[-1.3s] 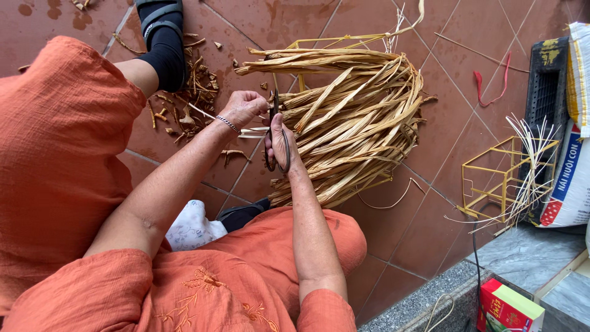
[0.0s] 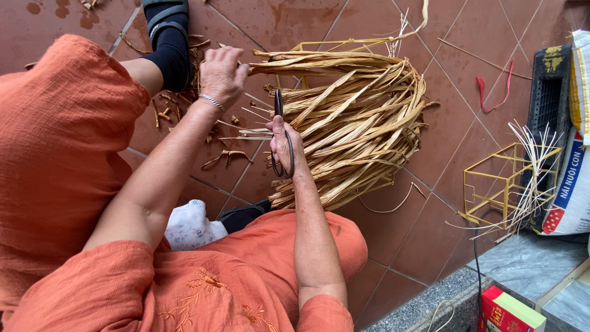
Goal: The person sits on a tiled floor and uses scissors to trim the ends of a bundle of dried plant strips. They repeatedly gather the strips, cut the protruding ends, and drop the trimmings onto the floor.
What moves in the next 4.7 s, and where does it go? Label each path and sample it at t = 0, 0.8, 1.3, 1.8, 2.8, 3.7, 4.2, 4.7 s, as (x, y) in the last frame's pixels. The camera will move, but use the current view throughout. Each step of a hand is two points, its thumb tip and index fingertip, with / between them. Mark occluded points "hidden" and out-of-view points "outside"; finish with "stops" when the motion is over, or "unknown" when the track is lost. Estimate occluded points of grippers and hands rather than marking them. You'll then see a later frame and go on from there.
black metal scissors: (280, 133) (293, 135) (283, 133) (277, 131) (288, 131) (283, 126) stops
left hand: (246, 66)/(242, 49) (276, 60)/(270, 53) (268, 91)/(268, 92) (267, 99)/(265, 103) (274, 63)/(266, 62) (275, 90)/(274, 92) (276, 92)/(275, 94) (273, 93)/(271, 96)
right hand: (279, 118)/(267, 128) (294, 119)/(278, 127) (287, 117)/(271, 125) (277, 115)/(267, 136) (295, 116)/(273, 122) (284, 110)/(269, 125) stops

